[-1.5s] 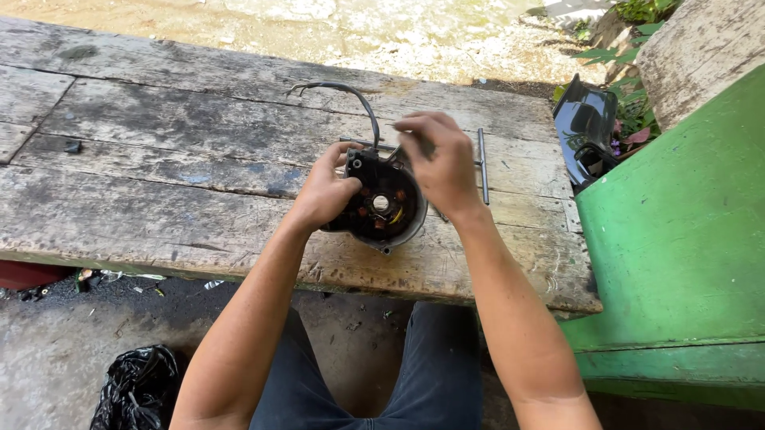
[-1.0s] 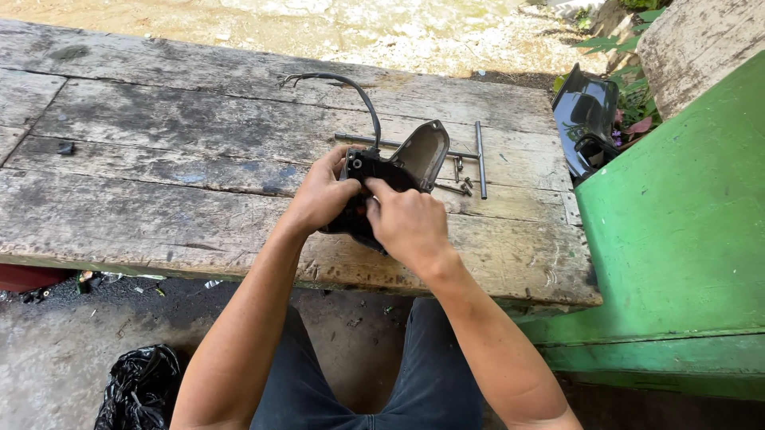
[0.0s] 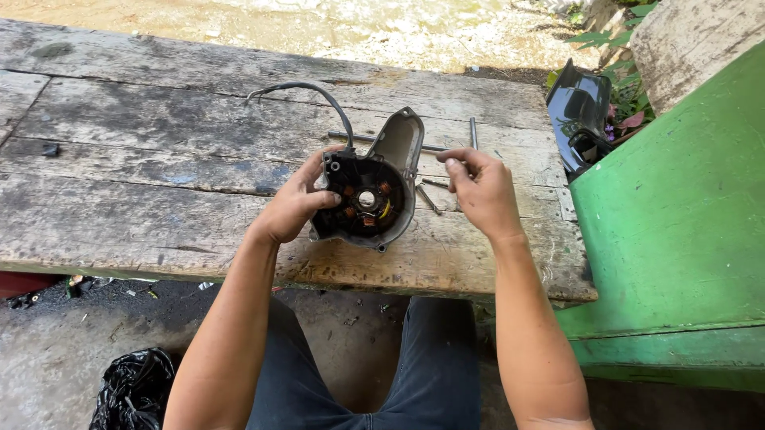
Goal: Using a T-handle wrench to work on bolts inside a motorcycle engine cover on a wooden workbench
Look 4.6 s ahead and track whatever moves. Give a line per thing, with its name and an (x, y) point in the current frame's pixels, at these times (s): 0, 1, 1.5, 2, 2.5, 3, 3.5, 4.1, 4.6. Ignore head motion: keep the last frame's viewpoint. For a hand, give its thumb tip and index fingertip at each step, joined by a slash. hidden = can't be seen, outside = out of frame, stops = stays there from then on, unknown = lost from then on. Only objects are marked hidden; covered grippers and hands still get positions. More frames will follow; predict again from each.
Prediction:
narrow metal retaining strip: (428, 199) (428, 199) (428, 199) (428, 199) (428, 199) (428, 199) (428, 199) (418, 187) hidden
left hand: (337, 199)/(340, 145) (336, 189)/(326, 146) (333, 190)/(322, 146) (329, 196)/(321, 147) (331, 195)/(328, 144) (331, 199)/(331, 145) (332, 198)/(330, 143) (323, 200)/(319, 154) (330, 193)/(329, 150)
right hand: (449, 168)/(434, 161) (470, 179)/(463, 172) (458, 182)/(455, 178) (416, 168)/(417, 159) (429, 174)/(426, 165) (433, 193)/(434, 187) (449, 197)/(449, 192) (419, 193)/(414, 184) (457, 151)/(450, 141)

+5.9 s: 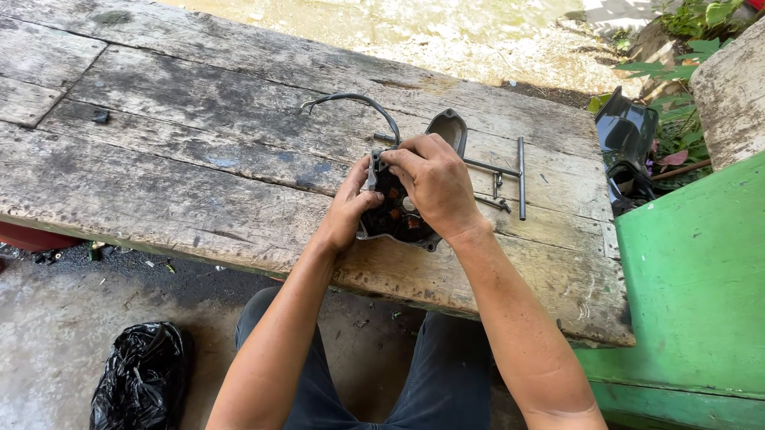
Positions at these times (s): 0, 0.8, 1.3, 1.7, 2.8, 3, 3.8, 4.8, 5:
left hand: (379, 197)/(384, 151) (381, 198)/(387, 149) (380, 196)/(395, 151) (386, 190)/(402, 153) (388, 180)/(390, 155) stops
right hand: (391, 167)/(388, 159) (388, 162)/(383, 154) (397, 164)/(395, 156) (391, 166)/(392, 160) (398, 170)/(397, 159) (399, 170)/(397, 160) (399, 170)/(396, 165) (399, 171)/(400, 171) (400, 170)/(399, 171)

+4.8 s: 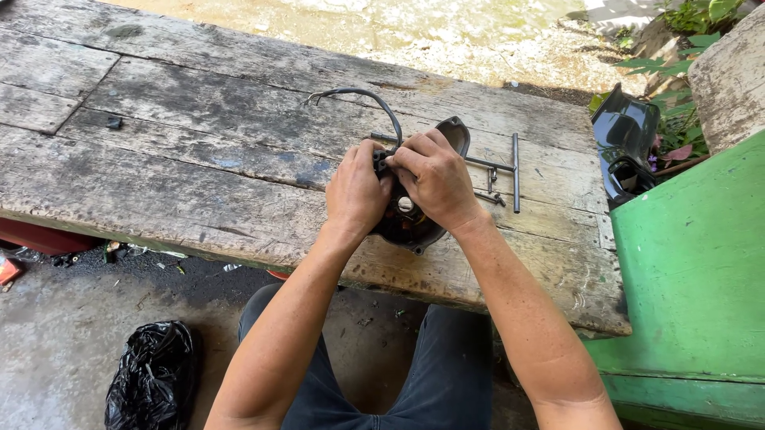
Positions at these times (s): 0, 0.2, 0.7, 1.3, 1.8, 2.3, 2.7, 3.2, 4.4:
short dark bolt: hidden hidden hidden (480, 237) (480, 237) (480, 237) (479, 233) (454, 177) hidden
right hand: (393, 165)/(393, 165) (394, 165)/(392, 165) (394, 164)/(394, 167) (455, 147)/(452, 137) (516, 205)/(509, 198) (492, 234)/(487, 218) (480, 237)/(475, 230) (449, 179)/(452, 169) (383, 156)/(381, 151)

